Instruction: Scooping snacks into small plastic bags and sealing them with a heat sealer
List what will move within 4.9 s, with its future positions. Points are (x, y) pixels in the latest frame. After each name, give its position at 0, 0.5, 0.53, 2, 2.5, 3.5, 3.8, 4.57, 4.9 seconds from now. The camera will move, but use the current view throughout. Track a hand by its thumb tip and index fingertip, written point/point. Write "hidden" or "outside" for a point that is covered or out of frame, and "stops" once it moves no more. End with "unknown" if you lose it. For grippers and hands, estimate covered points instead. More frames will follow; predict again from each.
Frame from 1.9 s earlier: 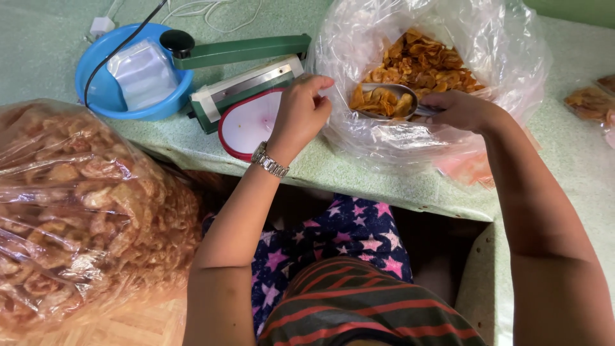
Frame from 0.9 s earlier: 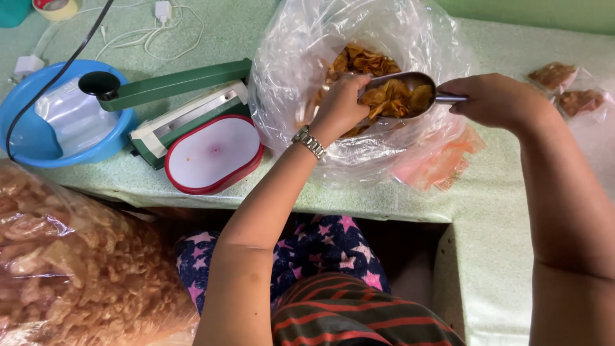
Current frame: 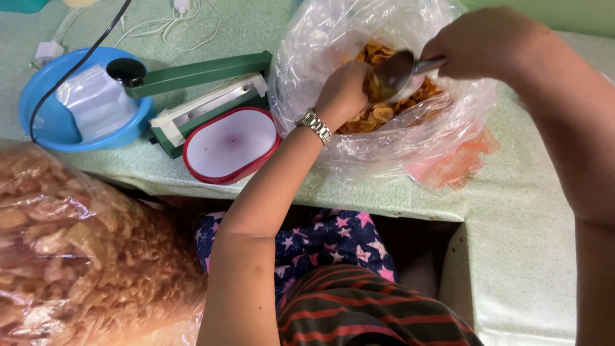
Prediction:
metal scoop: (400, 74) (420, 66) (414, 72) (395, 95) stops
small clear plastic snack bag: (357, 108) (341, 93) (343, 89) (192, 127) (207, 134) (186, 143) (166, 139) (234, 125) (234, 128)
left hand: (365, 91)/(370, 85) (335, 71)/(349, 48) (333, 68)/(348, 45) (214, 139)/(167, 114) (192, 122)/(181, 99) (117, 153)/(116, 149) (95, 159)/(96, 158) (174, 105)/(173, 108) (162, 91)/(174, 89)
right hand: (453, 68)/(433, 66) (469, 78)/(468, 86) (451, 83)/(452, 87) (210, 133)/(208, 105) (209, 115)/(197, 95) (138, 101)/(134, 101) (116, 96)/(122, 99) (217, 64)/(215, 73) (214, 70)/(220, 77)

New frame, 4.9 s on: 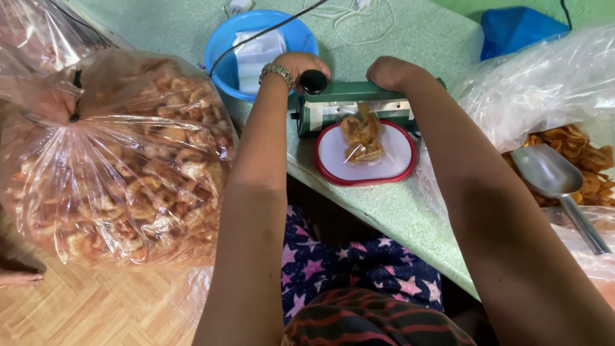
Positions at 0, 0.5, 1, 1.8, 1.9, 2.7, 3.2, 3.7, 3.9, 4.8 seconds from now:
small clear plastic snack bag: (361, 135) (360, 131) (361, 127) (357, 124) (357, 124) (353, 144) (372, 187) outside outside outside
left hand: (322, 78)/(330, 79) (324, 79)/(328, 78) (348, 28)/(336, 60) (344, 25)/(332, 58) (346, 25)/(334, 56) (335, 130)/(328, 124) (374, 183)/(356, 145) (368, 186)/(366, 166) (307, 133)/(305, 124) (267, 108)/(272, 108)
right hand: (373, 77)/(373, 85) (370, 72)/(375, 80) (369, 74)/(368, 80) (367, 69)/(368, 76) (367, 67)/(367, 73) (372, 118)/(382, 123) (374, 188)/(396, 161) outside outside (572, 233)/(580, 235)

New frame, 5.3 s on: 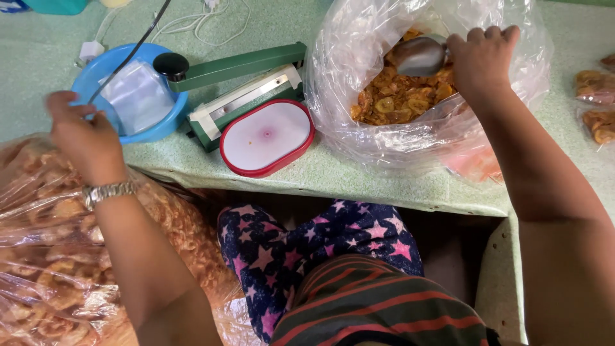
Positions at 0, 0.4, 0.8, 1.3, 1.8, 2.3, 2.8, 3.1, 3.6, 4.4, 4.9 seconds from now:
metal scoop: (425, 56) (405, 76) (394, 95) (397, 104) (403, 91) (446, 73) (462, 87) (450, 82) (441, 73) (446, 55) (419, 71)
small clear plastic snack bag: (101, 104) (201, 131) (285, 128) (296, 114) (289, 111) (342, 108) (370, 103) (374, 105) (396, 103) (390, 61) (388, 83)
left hand: (95, 121)/(78, 101) (181, 133)/(176, 120) (279, 118)/(269, 114) (299, 114)/(293, 108) (299, 122)/(295, 104) (366, 98)/(369, 101) (402, 111)/(409, 77) (402, 109)/(405, 74) (404, 101)/(407, 79) (383, 32)/outside (384, 22)/(389, 30)
right hand: (457, 58)/(458, 46) (432, 70)/(426, 59) (420, 98)/(413, 91) (422, 113)/(413, 103) (434, 103)/(422, 95) (488, 89)/(470, 79) (505, 94)/(502, 87) (489, 83)/(496, 74) (482, 65)/(481, 60) (483, 63)/(483, 60) (400, 87)/(399, 63)

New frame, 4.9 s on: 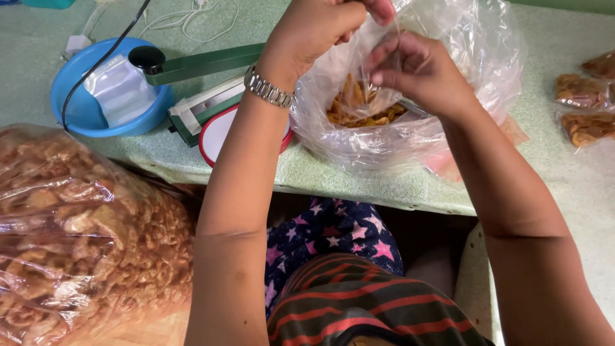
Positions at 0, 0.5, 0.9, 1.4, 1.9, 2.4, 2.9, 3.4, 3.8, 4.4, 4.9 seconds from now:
metal scoop: (400, 68) (377, 81) stops
small clear plastic snack bag: (363, 77) (325, 76) (247, 96) (306, 110) (298, 110) (198, 118) (191, 123) (196, 130) (201, 125) (204, 118) (240, 109)
single orange snack chip: hidden hidden (335, 109) (400, 49) (321, 76) (194, 102) hidden hidden hidden hidden hidden
left hand: (358, 18)/(363, 25) (335, 95)/(322, 65) (278, 116)/(241, 84) (314, 142)/(295, 94) (303, 139)/(283, 93) (240, 135)/(194, 102) (206, 119)/(179, 94) (190, 102)/(187, 95) (145, 113)/(146, 112) (136, 118)/(136, 119) (190, 84)/(178, 90)
right hand: (375, 82)/(374, 58) (383, 40)/(383, 29) (335, 112)/(342, 105) (411, 50)/(414, 41) (335, 65)/(333, 60) (222, 114)/(214, 93) (213, 102)/(200, 82) (208, 95)/(203, 91) (191, 71)/(188, 71) (163, 62)/(165, 67) (222, 42)/(220, 51)

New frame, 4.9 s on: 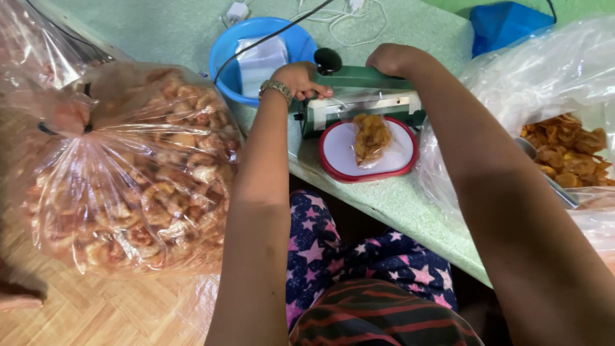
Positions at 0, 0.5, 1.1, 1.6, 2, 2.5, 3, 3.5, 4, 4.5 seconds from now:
small clear plastic snack bag: (370, 136) (366, 134) (361, 127) (356, 124) (355, 121) (354, 123) (355, 133) (354, 126) (385, 182) (530, 231)
left hand: (334, 96)/(320, 96) (322, 80)/(328, 81) (340, 40)/(333, 64) (335, 27)/(328, 57) (330, 22)/(332, 45) (333, 24)/(325, 56) (315, 101)/(322, 99) (355, 123)/(329, 114) (385, 212)/(370, 156) (262, 116)/(251, 110)
right hand: (378, 68)/(369, 74) (368, 75)/(370, 79) (362, 69)/(368, 73) (357, 68)/(360, 73) (357, 65)/(359, 70) (355, 66)/(358, 69) (371, 52)/(376, 54) (360, 135)/(370, 120) (382, 206)/(403, 163) outside

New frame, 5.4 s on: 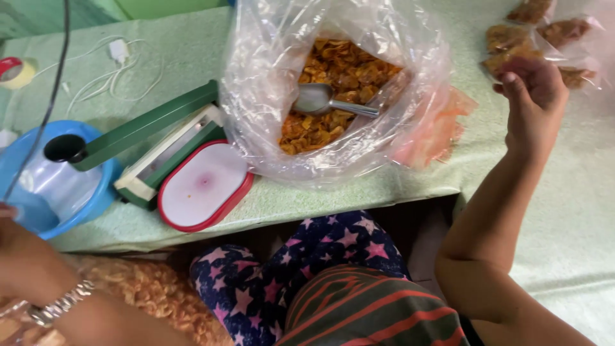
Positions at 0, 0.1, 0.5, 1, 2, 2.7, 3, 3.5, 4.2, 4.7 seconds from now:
metal scoop: (323, 100) (323, 100) (307, 94) (378, 42) (334, 85) (331, 97) (324, 112) (323, 89) (319, 117) (343, 83)
small clear plastic snack bag: (514, 62) (486, 61) stops
small clear plastic snack bag: (17, 183) (58, 179) (218, 163) (236, 158) (210, 157) (184, 148) (169, 150) (160, 152) (183, 146) (206, 137)
right hand: (504, 76)/(510, 65) (453, 81)/(451, 64) (339, 103)/(338, 96) (410, 38)/(413, 38) (366, 72)/(367, 71) (372, 88)/(367, 94) (358, 112)/(355, 107) (356, 81)/(357, 86) (347, 114)/(334, 107) (378, 86)/(366, 74)

